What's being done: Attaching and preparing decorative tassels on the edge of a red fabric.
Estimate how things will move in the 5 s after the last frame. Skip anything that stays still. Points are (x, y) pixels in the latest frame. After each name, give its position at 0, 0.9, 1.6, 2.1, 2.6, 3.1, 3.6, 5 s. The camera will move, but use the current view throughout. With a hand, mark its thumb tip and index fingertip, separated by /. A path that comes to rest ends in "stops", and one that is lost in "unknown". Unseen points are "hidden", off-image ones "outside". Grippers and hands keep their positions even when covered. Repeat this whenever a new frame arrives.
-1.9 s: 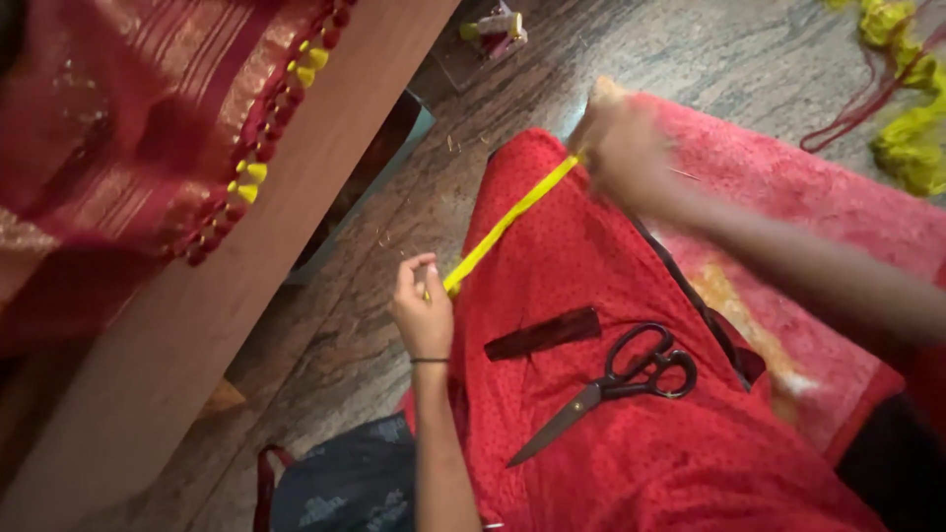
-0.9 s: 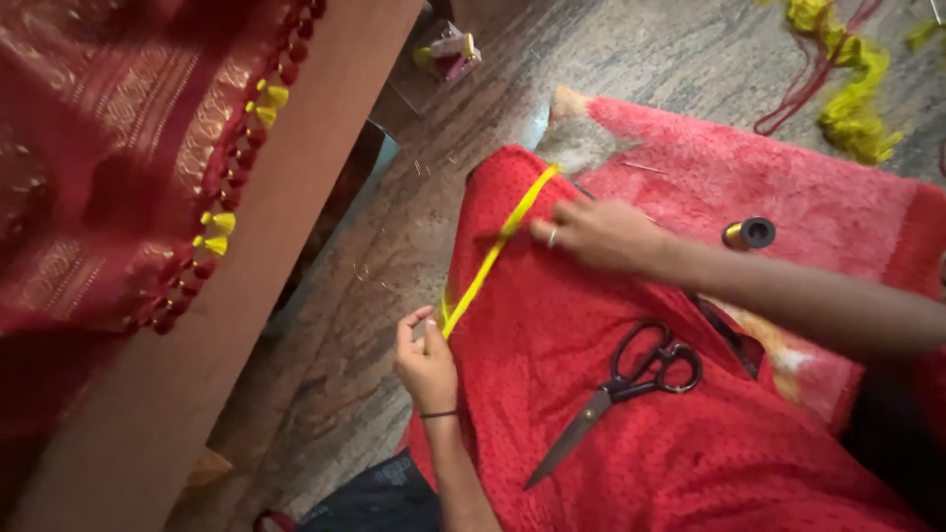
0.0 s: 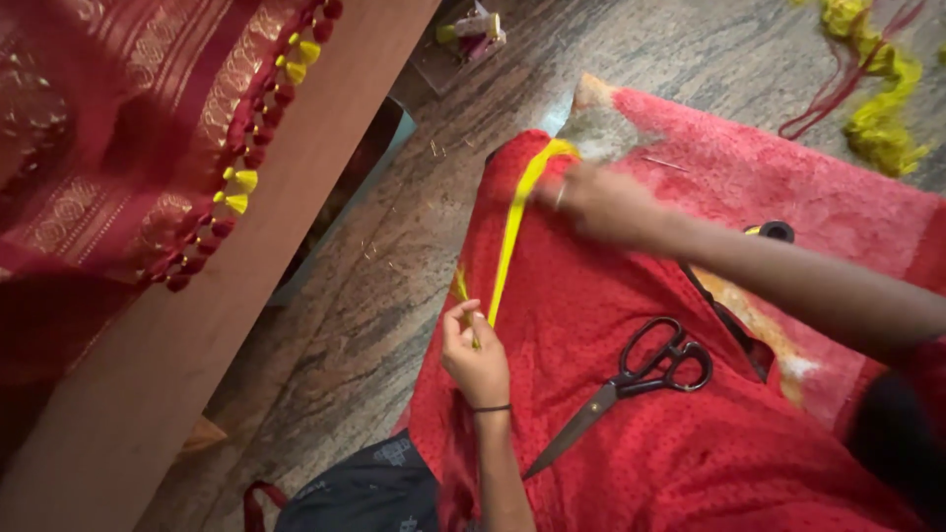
yellow thread bundle: (511, 233) (505, 259) (507, 260) (507, 260) (503, 257) (504, 261) (508, 264) (505, 250)
dark brown comb: (535, 198) (518, 155) (512, 108) (512, 186) (484, 190) (517, 161) (541, 126) (547, 136)
left hand: (477, 315)/(476, 305) (461, 351)/(460, 345) (465, 363)/(464, 357) (472, 362)/(470, 355) (475, 367)/(467, 352) (475, 366)/(469, 353) (475, 366)/(472, 361) (473, 361)/(470, 363)
right hand: (569, 213)/(542, 200) (564, 172)/(526, 156) (552, 135)/(536, 113) (529, 181)/(514, 180) (536, 181)/(501, 178) (532, 170)/(522, 168) (570, 134)/(546, 126) (589, 158)/(571, 139)

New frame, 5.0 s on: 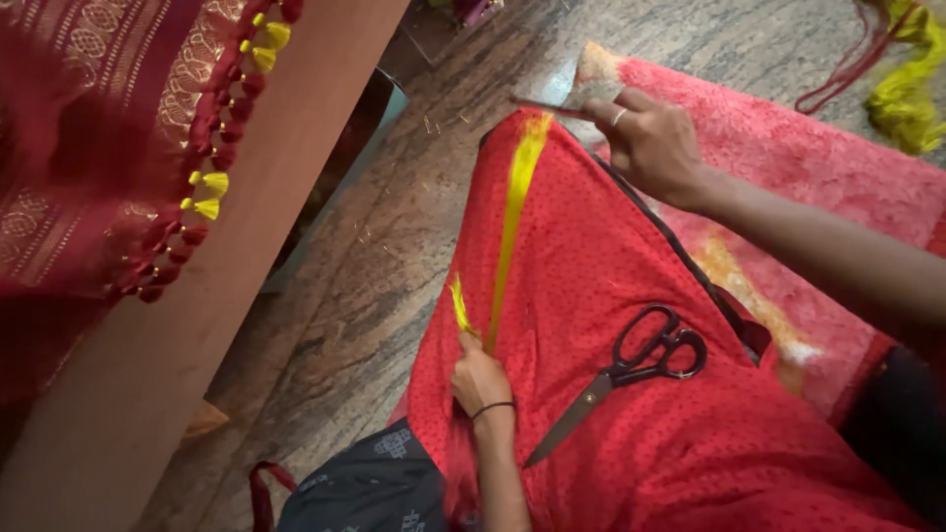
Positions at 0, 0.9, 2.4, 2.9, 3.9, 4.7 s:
yellow thread bundle: (510, 229) (507, 231) (435, 364) (409, 433) (372, 514) (379, 511)
dark brown comb: (559, 109) (550, 153) (631, 154) stops
black-handled scissors: (608, 380) (608, 380) (608, 380) (608, 380) (608, 380) (625, 365)
left hand: (475, 342)/(472, 344) (475, 348)/(471, 345) (347, 411)/(335, 415) outside (455, 364)/(426, 366) (403, 366)/(399, 358)
right hand: (602, 133)/(583, 113) (584, 130)/(567, 127) (519, 288)/(515, 295) (492, 289)/(496, 296) (452, 361)/(449, 360) (677, 341)/(652, 328)

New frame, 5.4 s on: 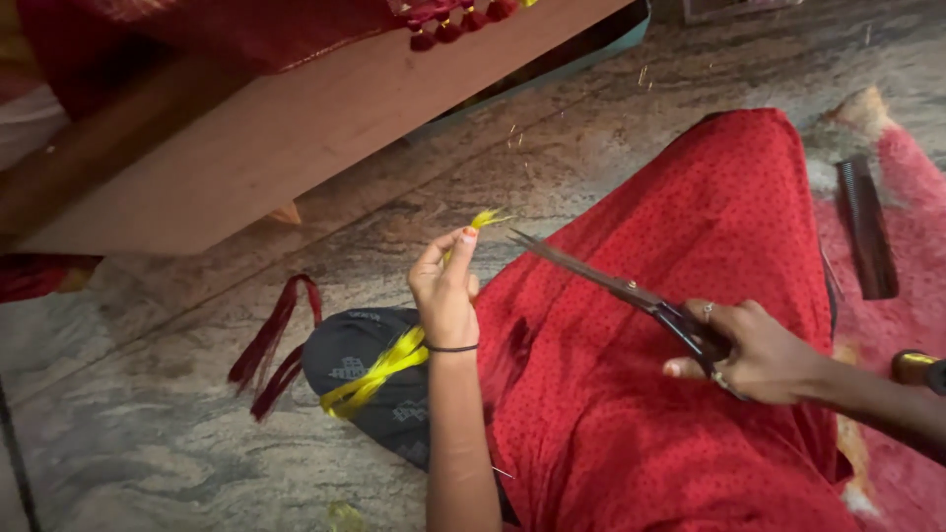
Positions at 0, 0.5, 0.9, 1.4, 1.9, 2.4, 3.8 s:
black-handled scissors: (647, 300) (611, 288) (609, 280) (612, 275) (615, 270) (684, 370) (683, 392)
left hand: (467, 237)/(470, 236) (466, 231)/(468, 229) (469, 233)/(468, 232) (460, 228)/(461, 224) (469, 226)/(468, 221) (456, 224)/(455, 218) (508, 253)/(511, 250)
right hand: (663, 367)/(706, 345) (630, 348)/(669, 333) (627, 338)/(654, 322) (627, 340)/(664, 323) (631, 326)/(646, 306) (726, 430)/(723, 386) (581, 262)/(569, 235)

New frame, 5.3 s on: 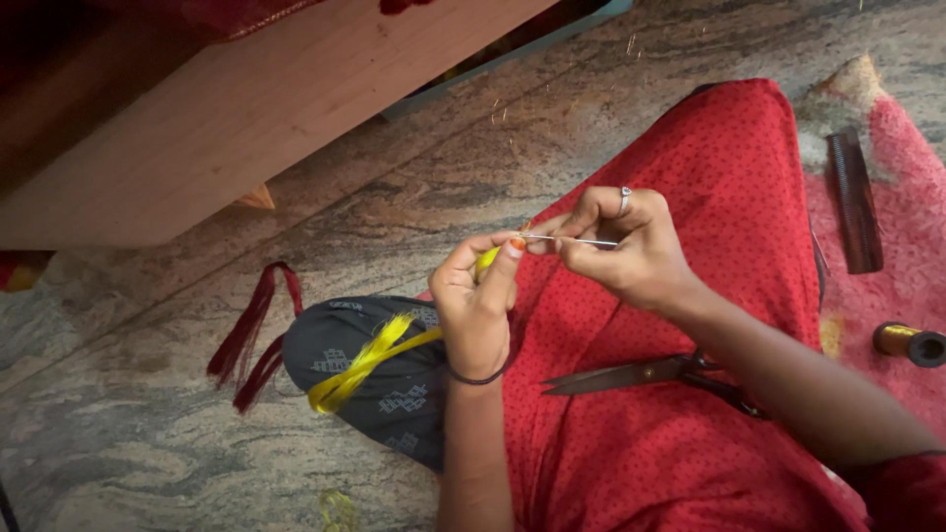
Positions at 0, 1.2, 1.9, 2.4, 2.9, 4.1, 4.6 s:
large metal needle: (569, 239) (523, 241) hidden hidden hidden hidden hidden
left hand: (513, 246)/(517, 243) (495, 238)/(507, 236) (515, 238)/(519, 236) (557, 243)/(550, 214) (535, 234)/(540, 229) (531, 223)/(537, 224) (511, 200)/(535, 220)
right hand: (564, 242)/(573, 249) (545, 251)/(547, 253) (542, 239)/(538, 232) (566, 218)/(557, 220) (560, 233)/(548, 218) (554, 216)/(545, 223) (545, 208)/(541, 202)

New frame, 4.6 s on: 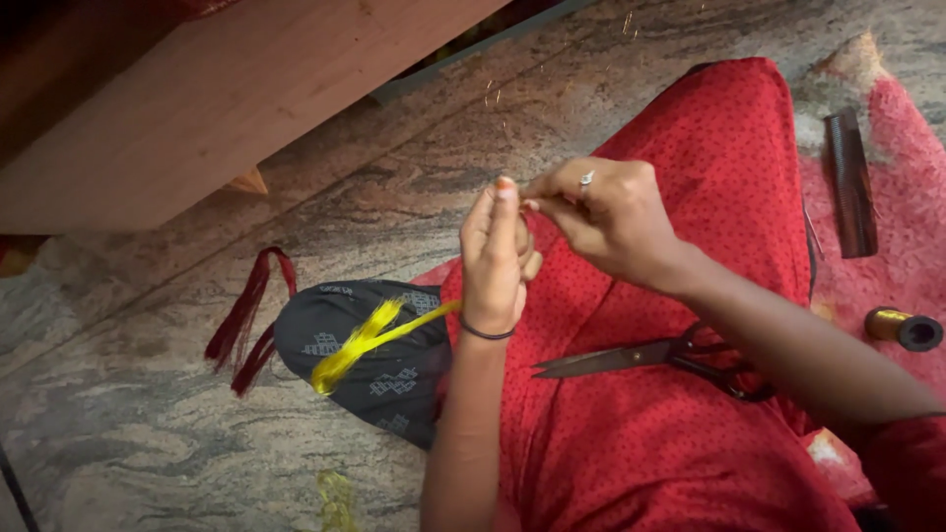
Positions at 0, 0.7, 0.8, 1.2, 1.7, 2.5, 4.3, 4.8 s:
yellow thread bundle: (370, 341) (374, 339) (374, 338) (373, 340) (370, 344) (382, 326) outside outside
large metal needle: hidden hidden hidden (530, 207) (533, 230) (527, 208) hidden hidden
left hand: (501, 186)/(525, 206) (540, 208)/(519, 204) (532, 214)/(516, 199) (468, 194)/(449, 166) (506, 233)/(503, 222) (482, 240)/(484, 245) (601, 110)/(621, 86) (659, 124)/(686, 124)
right hand: (535, 194)/(531, 188) (541, 201)/(537, 209) (546, 196)/(539, 203) (556, 217)/(545, 219) (545, 235)/(541, 226) (544, 213)/(541, 208) unknown

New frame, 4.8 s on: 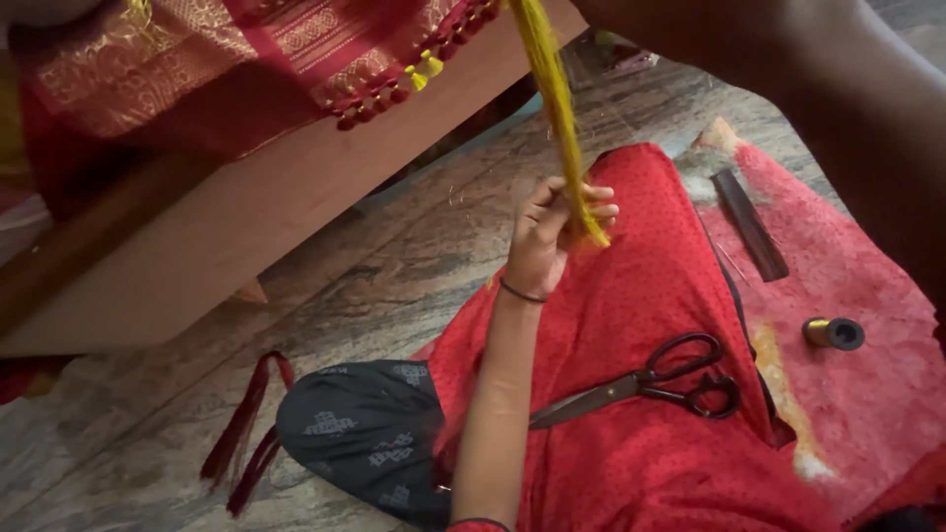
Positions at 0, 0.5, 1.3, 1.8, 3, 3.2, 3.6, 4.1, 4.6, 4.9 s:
yellow thread bundle: (556, 100) (604, 98) (660, 104) (701, 112) (657, 214) (656, 219) (656, 218) (652, 226) (679, 193) (666, 192)
dark brown comb: (749, 225) (749, 225) (749, 225) (760, 208) (658, 203) (750, 163) (721, 195) (723, 183) (720, 166) (667, 247)
left hand: (563, 191)/(583, 189) (543, 162)/(525, 100) (674, 6)/outside (649, 179)/(664, 177) (611, 268)/(626, 265) (611, 270)/(626, 264) (611, 277)/(625, 271) (599, 279)/(614, 275) (636, 229)/(651, 220) (626, 248)/(639, 240)

